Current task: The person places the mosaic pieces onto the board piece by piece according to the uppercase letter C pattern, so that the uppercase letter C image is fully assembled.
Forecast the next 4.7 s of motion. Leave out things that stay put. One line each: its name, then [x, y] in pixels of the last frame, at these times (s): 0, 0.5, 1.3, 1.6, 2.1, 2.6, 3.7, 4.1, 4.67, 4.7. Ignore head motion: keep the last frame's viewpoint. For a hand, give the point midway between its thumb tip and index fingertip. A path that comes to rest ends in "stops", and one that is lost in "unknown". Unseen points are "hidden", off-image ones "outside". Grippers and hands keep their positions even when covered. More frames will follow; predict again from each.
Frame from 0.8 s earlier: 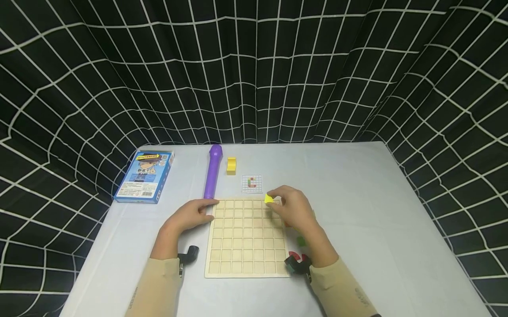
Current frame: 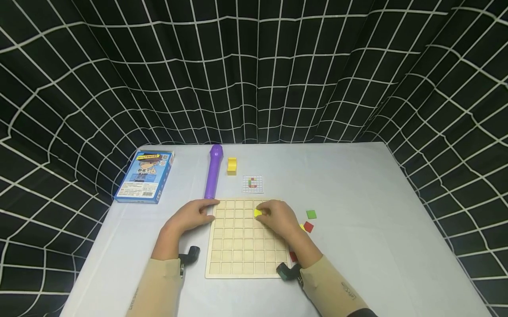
red square tile: [308, 226] [308, 226] [308, 226] [308, 226] [309, 226] [311, 216] [265, 202] [250, 214] stops
right hand: [262, 214] [275, 198] [315, 203] [316, 215] [318, 231] [321, 222] [273, 206] [256, 216] [257, 212] [257, 212]

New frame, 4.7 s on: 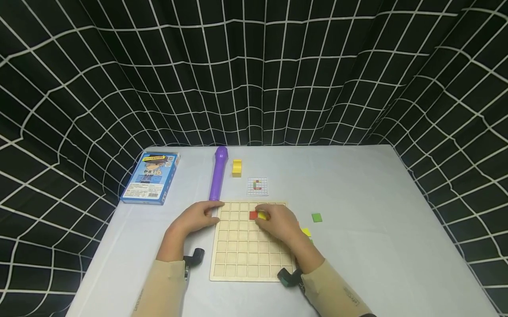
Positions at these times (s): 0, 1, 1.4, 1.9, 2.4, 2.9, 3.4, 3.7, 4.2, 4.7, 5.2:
yellow quarter-circle tile: [306, 232] [304, 229] [305, 214] [307, 205] [301, 206] [297, 206] [297, 197] [290, 188] [259, 196] [244, 216] [245, 216]
right hand: [262, 214] [314, 229] [313, 218] [312, 208] [309, 204] [304, 205] [305, 199] [298, 190] [268, 196] [250, 216] [253, 215]

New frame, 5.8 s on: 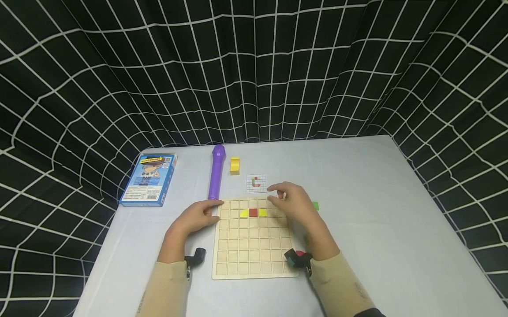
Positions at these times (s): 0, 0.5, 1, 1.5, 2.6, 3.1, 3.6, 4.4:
green square tile: [315, 205] [315, 205] [314, 206] [312, 197] [266, 200] [247, 216] [244, 223] [243, 222]
right hand: [273, 194] [306, 192] [322, 208] [320, 198] [273, 202] [254, 218] [250, 225] [253, 217]

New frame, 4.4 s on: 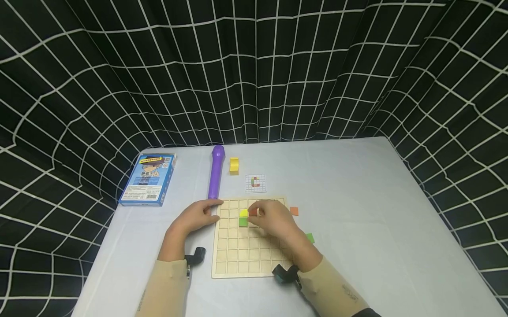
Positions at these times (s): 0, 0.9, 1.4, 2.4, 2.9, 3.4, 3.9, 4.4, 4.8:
green square tile: [310, 237] [308, 238] [309, 238] [275, 209] [248, 221] [243, 235] stops
right hand: [253, 216] [317, 233] [317, 241] [282, 211] [253, 223] [250, 236] [249, 234] [275, 237] [304, 255]

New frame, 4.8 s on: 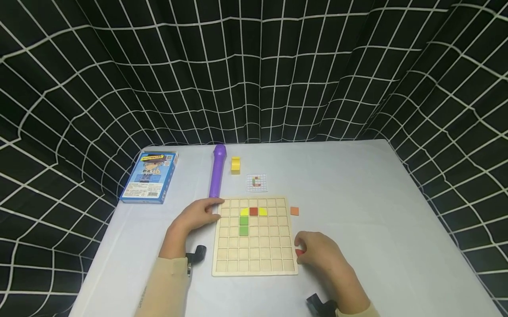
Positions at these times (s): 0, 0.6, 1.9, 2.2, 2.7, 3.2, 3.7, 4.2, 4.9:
red quarter-circle tile: [299, 253] [298, 239] [301, 226] [290, 217] [256, 225] [242, 242] stops
right hand: [304, 255] [305, 242] [309, 228] [295, 218] [262, 229] [247, 244] [250, 244] [244, 242] [249, 241]

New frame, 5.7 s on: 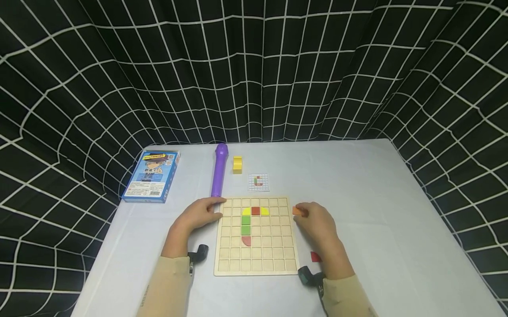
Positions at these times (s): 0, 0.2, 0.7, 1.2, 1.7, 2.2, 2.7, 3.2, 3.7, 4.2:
orange square tile: [297, 211] [298, 211] [294, 209] [268, 227] [256, 241] stops
red quarter-circle tile: [315, 257] [315, 257] [315, 257] [315, 257] [315, 257] [315, 255] [314, 253] [305, 243] [303, 236] [271, 239]
right hand: [301, 212] [304, 212] [299, 211] [273, 229] [262, 242] [280, 241] [317, 257] [308, 240] [305, 241] [276, 241]

